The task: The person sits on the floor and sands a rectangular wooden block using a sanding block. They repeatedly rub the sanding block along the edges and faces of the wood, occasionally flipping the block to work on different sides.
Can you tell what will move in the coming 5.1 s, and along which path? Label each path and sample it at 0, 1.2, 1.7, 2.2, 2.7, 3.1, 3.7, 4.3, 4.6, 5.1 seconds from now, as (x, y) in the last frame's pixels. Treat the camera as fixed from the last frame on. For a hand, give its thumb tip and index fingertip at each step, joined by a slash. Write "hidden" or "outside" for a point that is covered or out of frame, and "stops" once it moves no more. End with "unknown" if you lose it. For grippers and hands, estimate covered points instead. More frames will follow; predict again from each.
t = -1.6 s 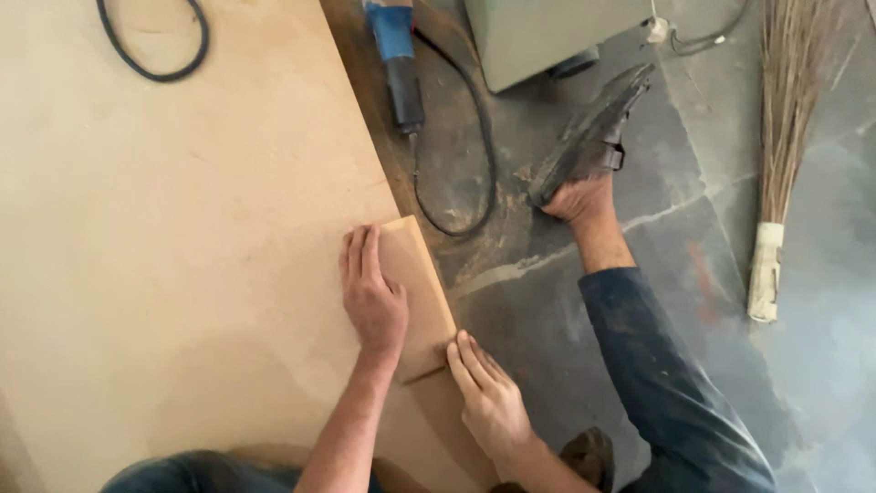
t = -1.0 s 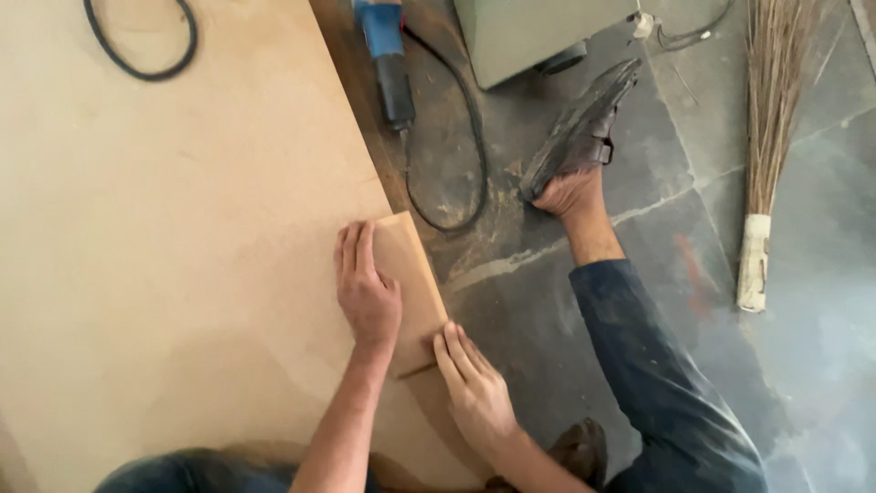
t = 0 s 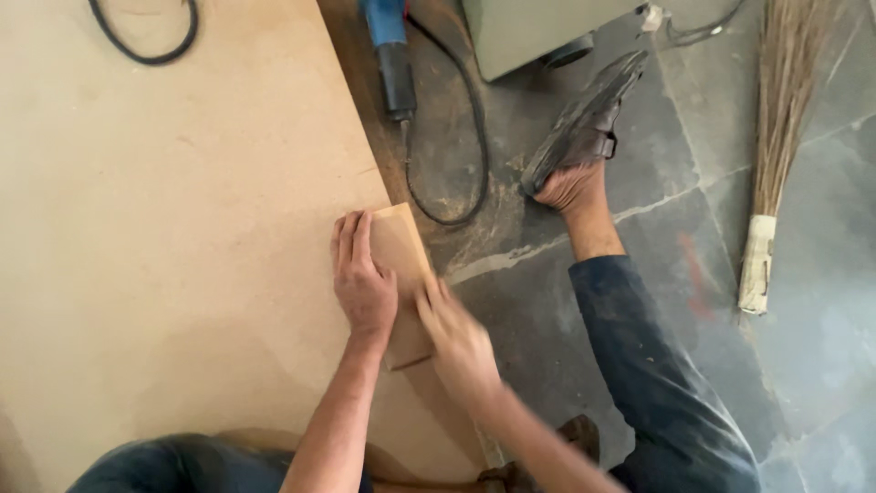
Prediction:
rectangular wooden block: (401, 285) (405, 281) (407, 285) (409, 277) (414, 279) (412, 281) (415, 288) (422, 287) (421, 290) (409, 310)
reddish-brown sanding block: hidden hidden (432, 268) (422, 222) (416, 211) (453, 336) (459, 337) (473, 370) (535, 342) (539, 345)
left hand: (370, 261)/(365, 213) (369, 252)/(366, 206) (369, 259)/(368, 210) (374, 249)/(370, 204) (383, 250)/(379, 206) (379, 254)/(376, 207) (382, 261)/(383, 213) (384, 257)/(382, 211) (419, 257)/(373, 231) (443, 374)/(397, 314)
right hand: (447, 340)/(425, 295) (463, 358)/(440, 312) (448, 292)/(431, 256) (436, 245)/(420, 211) (435, 249)/(419, 202) (469, 366)/(449, 322) (472, 375)/(451, 331) (491, 405)/(468, 361) (547, 357)/(546, 332) (555, 350)/(554, 328)

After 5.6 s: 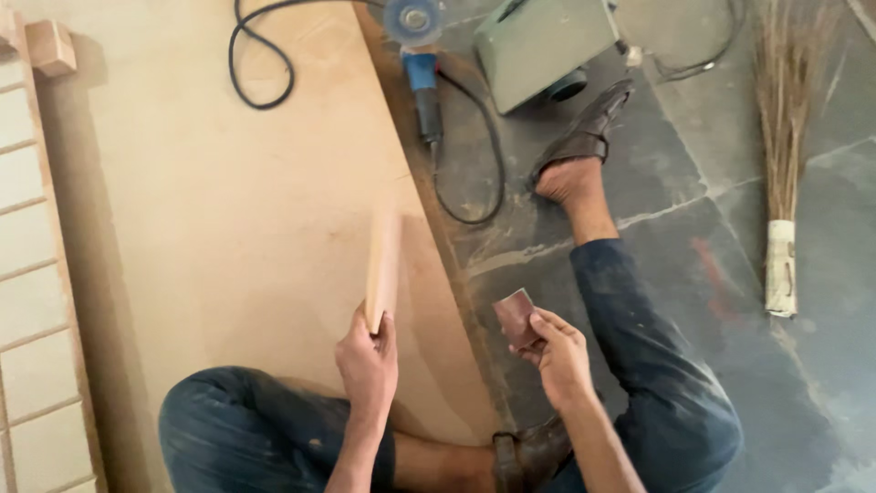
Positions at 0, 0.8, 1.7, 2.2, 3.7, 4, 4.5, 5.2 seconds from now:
rectangular wooden block: (383, 267) (397, 250) (412, 254) (412, 246) (413, 227) (417, 223) stops
reddish-brown sanding block: (517, 319) (432, 284) (427, 174) (433, 302) (435, 181) (425, 279) (427, 253) (442, 207)
left hand: (387, 313)/(375, 301) (397, 287)/(378, 267) (409, 295)/(391, 266) (410, 288)/(390, 265) (407, 272)/(395, 248) (402, 279)/(396, 250) (413, 274)/(400, 252) (402, 261)/(398, 236)
right hand: (537, 315)/(525, 309) (419, 262)/(428, 278) (415, 155)/(432, 179) (432, 283)/(444, 307) (433, 192)/(427, 163) (410, 264)/(441, 244) (410, 254)/(436, 227) (425, 200)/(462, 177)

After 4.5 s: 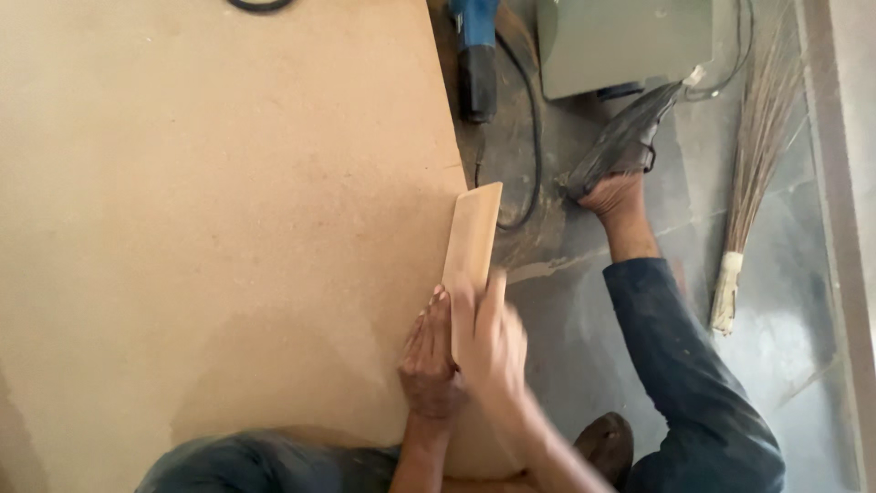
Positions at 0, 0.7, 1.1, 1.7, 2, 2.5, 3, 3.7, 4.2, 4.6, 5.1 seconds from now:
rectangular wooden block: (471, 263) (471, 258) (476, 266) (480, 266) (463, 272) (466, 262) (478, 267) (472, 262) (564, 460) (560, 441) (447, 328)
reddish-brown sanding block: (476, 301) (490, 239) (504, 212) (495, 262) (490, 200) (481, 140) (489, 256) (511, 387) (551, 463) (547, 395) (541, 322)
left hand: (458, 327)/(440, 295) (442, 307)/(440, 275) (448, 313)/(441, 281) (455, 317)/(445, 283) (450, 321)/(438, 286) (458, 326)/(441, 287) (462, 319)/(450, 284) (467, 324)/(447, 293) (561, 454)/(561, 424) (548, 486)/(594, 390) (496, 361)/(477, 271)
right hand: (454, 299)/(488, 267) (474, 229)/(515, 205) (488, 200)/(522, 186) (483, 249)/(514, 240) (480, 196)/(502, 191) (488, 120)/(488, 129) (478, 261)/(490, 228) (516, 371)/(512, 353) (557, 432)/(534, 424) (575, 394)/(542, 382) (552, 293)/(541, 323)

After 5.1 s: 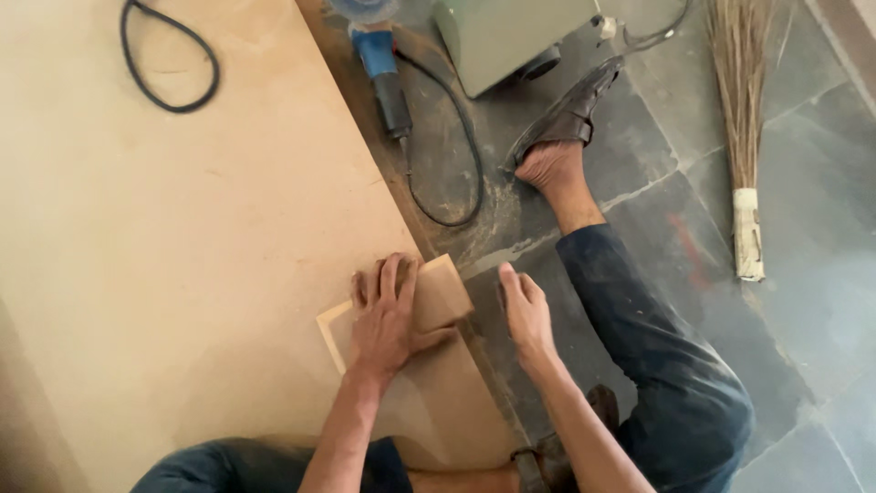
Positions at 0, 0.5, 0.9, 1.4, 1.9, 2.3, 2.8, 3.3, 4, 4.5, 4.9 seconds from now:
rectangular wooden block: (396, 312) (390, 310) (385, 309) (383, 307) (383, 312) (383, 308) (358, 277) (363, 266) (359, 278) (358, 270) (360, 281)
reddish-brown sanding block: (504, 294) (469, 292) (448, 310) (446, 303) (467, 345) (462, 302) (464, 270) (431, 271) (412, 246) (398, 228) (402, 228)
left hand: (450, 336)/(415, 258) (451, 325)/(410, 258) (436, 319)/(401, 256) (441, 318)/(402, 256) (440, 324)/(400, 260) (439, 328)/(404, 261) (415, 307)/(382, 231) (421, 287)/(387, 222) (415, 290)/(387, 226) (417, 289)/(387, 221) (387, 281)/(385, 216)
right hand: (507, 266)/(507, 296) (459, 283)/(471, 284) (460, 332)/(452, 305) (470, 329)/(453, 288) (481, 344)/(471, 330) (451, 304)/(453, 285) (454, 277)/(465, 255) (448, 293)/(431, 259) (428, 256)/(407, 221) (427, 255)/(404, 220) (432, 262)/(409, 232)

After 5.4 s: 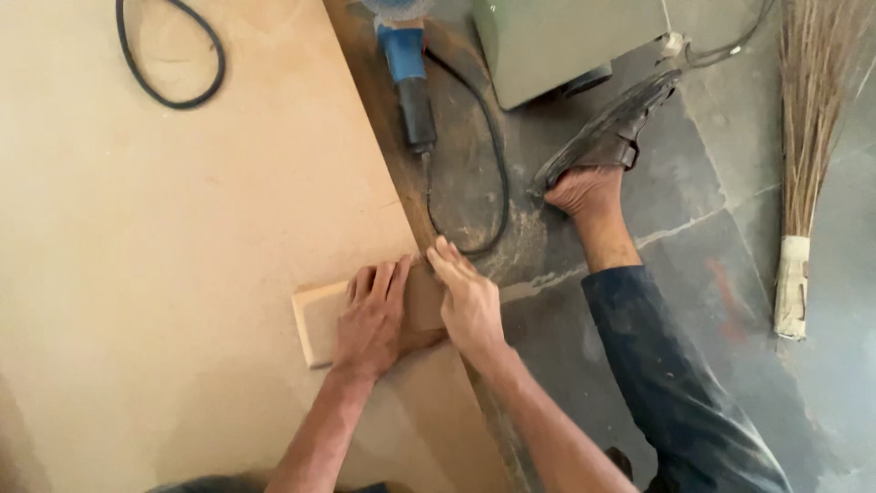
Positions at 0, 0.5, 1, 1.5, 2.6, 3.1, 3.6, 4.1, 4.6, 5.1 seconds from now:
reddish-brown sanding block: (428, 259) (433, 259) (440, 260) (442, 276) (450, 288) (444, 263) (440, 256) (451, 278) (450, 304) (449, 332)
left hand: (443, 337)/(407, 254) (434, 332)/(412, 258) (423, 324)/(408, 256) (444, 329)/(405, 256) (441, 324)/(407, 258) (447, 328)/(412, 256) (448, 331)/(408, 258) (447, 340)/(413, 265) (425, 332)/(416, 267) (427, 333)/(411, 266)
right hand: (455, 283)/(435, 250) (454, 286)/(436, 246) (452, 289)/(443, 252) (449, 293)/(445, 262) (461, 308)/(451, 274) (452, 274)/(442, 246) (451, 275)/(446, 246) (456, 297)/(454, 263) (460, 353)/(446, 301) (464, 367)/(442, 327)

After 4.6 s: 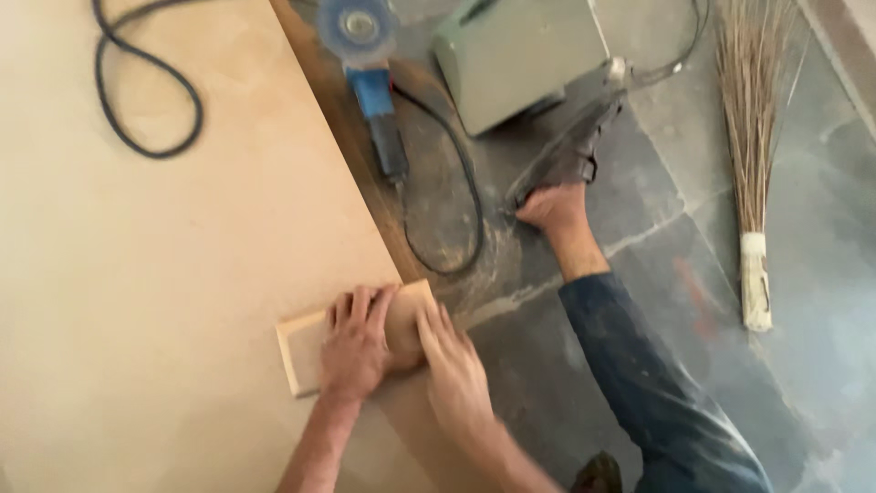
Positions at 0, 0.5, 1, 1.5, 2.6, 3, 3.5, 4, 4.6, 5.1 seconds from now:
reddish-brown sanding block: (430, 315) (430, 342) (426, 331) (423, 316) (422, 287) (422, 277) (425, 268) (473, 348) (482, 347) (475, 322)
left hand: (407, 345)/(395, 281) (409, 345)/(391, 280) (409, 347)/(373, 260) (376, 332)/(372, 262) (389, 322)/(383, 270) (426, 344)/(391, 271) (425, 339)/(396, 270) (430, 351)/(393, 277) (438, 367)/(398, 291) (435, 344)/(398, 272)
right hand: (443, 362)/(426, 312) (447, 375)/(423, 337) (453, 360)/(420, 325) (446, 342)/(415, 314) (428, 289)/(398, 261) (433, 291)/(428, 264) (431, 281)/(425, 253) (493, 351)/(500, 320) (482, 348)/(475, 353) (476, 323)/(474, 305)

